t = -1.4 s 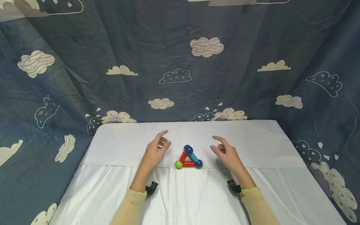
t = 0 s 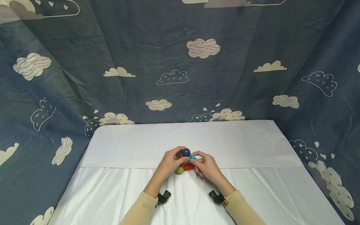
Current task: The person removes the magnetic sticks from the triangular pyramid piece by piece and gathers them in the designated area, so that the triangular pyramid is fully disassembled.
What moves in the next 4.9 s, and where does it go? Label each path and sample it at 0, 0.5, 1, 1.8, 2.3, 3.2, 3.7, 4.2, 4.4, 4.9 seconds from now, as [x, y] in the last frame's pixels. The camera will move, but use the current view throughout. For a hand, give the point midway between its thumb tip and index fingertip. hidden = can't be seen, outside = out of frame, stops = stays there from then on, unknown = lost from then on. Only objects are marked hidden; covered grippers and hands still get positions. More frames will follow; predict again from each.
dark blue magnetic ball: [186, 153] [177, 147] [164, 147] [171, 154] [184, 160] [186, 166] stops
dark blue magnetic ball: [184, 148] [184, 148] [181, 147] [189, 150] [203, 157] [205, 161] stops
dark blue magnetic ball: [196, 163] [196, 162] [195, 160] [204, 163] hidden hidden hidden hidden hidden hidden
lime green magnetic ball: [179, 170] [178, 166] [176, 164] [185, 168] [199, 176] [203, 181] stops
red magnetic stick: [179, 158] [175, 157] [170, 156] [178, 161] [191, 168] [195, 173] stops
red magnetic stick: hidden [180, 157] [178, 155] [187, 159] [201, 166] [204, 172] [204, 172] [205, 171] [205, 172] [205, 168]
red magnetic stick: [189, 167] [188, 163] [185, 162] [195, 165] [209, 173] [213, 178] stops
yellow-green magnetic stick: hidden [182, 148] [173, 147] [180, 153] [194, 159] [196, 163] stops
light blue magnetic stick: [193, 157] [197, 154] [204, 160] [214, 167] [222, 171] [237, 178] [238, 178] [239, 179] [239, 179] [236, 172]
left hand: [194, 153] [184, 147] [172, 146] [178, 153] [191, 158] [197, 168] stops
right hand: [194, 158] [199, 155] [208, 159] [212, 158] [204, 154] [202, 162] [202, 162] [203, 161] [203, 159] [203, 169]

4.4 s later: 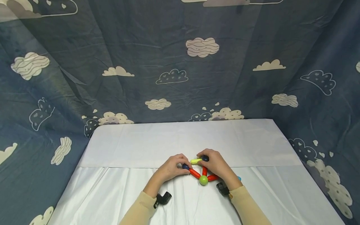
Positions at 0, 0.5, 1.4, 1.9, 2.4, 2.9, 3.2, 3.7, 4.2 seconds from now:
dark blue magnetic ball: [186, 167] [185, 166] [185, 163] [184, 161] [184, 161] [184, 162] [181, 160] [181, 159] [173, 148]
dark blue magnetic ball: [205, 158] [205, 158] [202, 150] [197, 146] stops
lime green magnetic ball: [204, 180] [204, 180] [204, 167] [205, 160] stops
red magnetic stick: [195, 174] [195, 173] [193, 165] [194, 163] stops
red magnetic stick: [205, 171] [205, 167] [203, 156] [200, 153] stops
red magnetic stick: [213, 178] [212, 177] hidden hidden [212, 154] stops
yellow-green magnetic stick: [196, 161] [196, 161] [194, 153] [190, 151] stops
light blue magnetic stick: [238, 178] [235, 171] [230, 159] [224, 149] stops
left hand: [196, 169] [196, 169] [195, 164] [194, 162] [194, 162] [193, 161] [189, 159] [189, 156] [179, 147]
right hand: [202, 158] [203, 168] [202, 166] [203, 162] stops

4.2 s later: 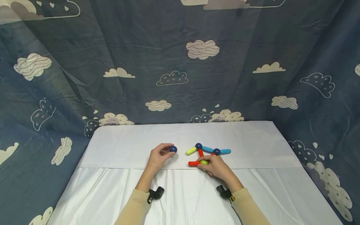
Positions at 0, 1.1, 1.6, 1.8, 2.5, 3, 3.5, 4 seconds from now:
dark blue magnetic ball: [173, 149] [150, 142] stops
dark blue magnetic ball: [199, 146] [199, 146] [199, 146] [199, 146] [198, 146] [200, 145] [207, 144] [207, 144]
red magnetic stick: [194, 164] [194, 164] [194, 164] [194, 164] [188, 162] [189, 163] [186, 157] [175, 144]
yellow-green magnetic stick: [191, 151] [191, 151] [191, 151] [191, 151] [190, 148] [192, 147] [198, 144] [198, 144]
light blue magnetic stick: [226, 151] [226, 151] [226, 151] [226, 151] [224, 157] [225, 159] [230, 161] [230, 161]
left hand: [179, 148] [156, 141] [155, 140] [161, 140] [192, 160] [191, 161] [188, 156] [178, 144]

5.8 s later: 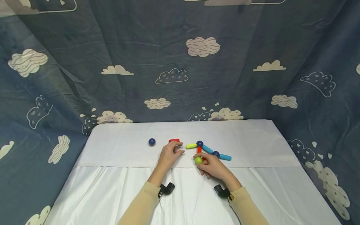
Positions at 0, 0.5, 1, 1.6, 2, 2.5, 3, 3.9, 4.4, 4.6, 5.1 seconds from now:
dark blue magnetic ball: [200, 144] [196, 148] [197, 150] [200, 155] stops
lime green magnetic ball: [199, 161] [198, 165] [200, 169] [203, 175] [201, 177] stops
red magnetic stick: [199, 151] [197, 155] [199, 159] [201, 164] stops
red magnetic stick: hidden hidden [207, 164] [211, 170] [209, 173] stops
yellow-green magnetic stick: [191, 146] [188, 151] [188, 153] [191, 158] [191, 157] [191, 158] [190, 157] [177, 147] [176, 146] stops
light blue magnetic stick: [208, 149] [205, 152] [205, 153] [207, 158] [208, 159] hidden hidden hidden hidden hidden hidden
left hand: [189, 147] [191, 151] [192, 153] [194, 157] [194, 155] [194, 157] [193, 156] [179, 146] [178, 145] stops
right hand: [200, 161] [200, 167] [207, 153] [208, 153] [205, 156] stops

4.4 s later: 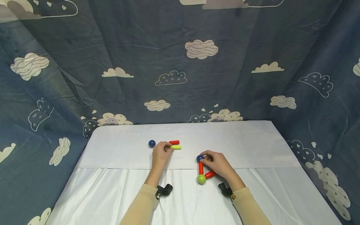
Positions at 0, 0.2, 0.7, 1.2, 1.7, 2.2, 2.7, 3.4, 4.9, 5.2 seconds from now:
dark blue magnetic ball: [200, 159] [200, 159] [200, 159] [198, 160] [194, 162] [193, 162] [192, 162] [190, 159] [187, 157] [186, 156]
lime green magnetic ball: [201, 179] [201, 179] [202, 179] [201, 180] [199, 182] [199, 183] [200, 181] [202, 176] [206, 160] [206, 160]
red magnetic stick: [201, 169] [201, 169] [201, 168] [200, 169] [197, 171] [196, 172] [196, 171] [195, 167] [196, 160] [196, 159]
red magnetic stick: [210, 175] [210, 175] [210, 175] [209, 175] [207, 176] [206, 176] [207, 174] [208, 169] [206, 152] [206, 151]
light blue magnetic stick: hidden hidden hidden hidden [202, 164] [201, 164] [202, 161] [203, 158] [198, 147] [197, 147]
left hand: [178, 146] [178, 146] [177, 145] [191, 153] [199, 161] [199, 162] [198, 161] [196, 158] [194, 156] [194, 155]

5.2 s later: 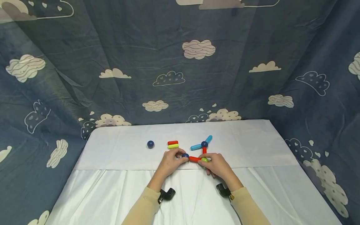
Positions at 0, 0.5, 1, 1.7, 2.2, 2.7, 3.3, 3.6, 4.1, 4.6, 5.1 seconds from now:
dark blue magnetic ball: [185, 156] [185, 156] [184, 155] [161, 139] [143, 142] stops
dark blue magnetic ball: [204, 144] [205, 145] [207, 145] [207, 145] [207, 145] [207, 145] [207, 145] [207, 145] [205, 146] [209, 147] [216, 153]
red magnetic stick: [205, 151] [205, 151] [206, 152] [206, 151] [206, 152] [206, 151] [206, 151] [206, 151] [203, 152] [206, 152] [207, 159]
light blue magnetic stick: [209, 139] [210, 139] [213, 141] [213, 141] [213, 141] [213, 141] [213, 141] [213, 140] [212, 143] [217, 145] [225, 156]
light blue magnetic stick: [196, 147] [196, 147] [198, 147] [198, 147] [198, 147] [198, 147] [198, 146] [198, 146] [196, 146] [200, 145] [208, 149]
left hand: [192, 155] [192, 155] [190, 153] [167, 138] [148, 140] [148, 142] [141, 137] [159, 137] [194, 156] [194, 160] [193, 159]

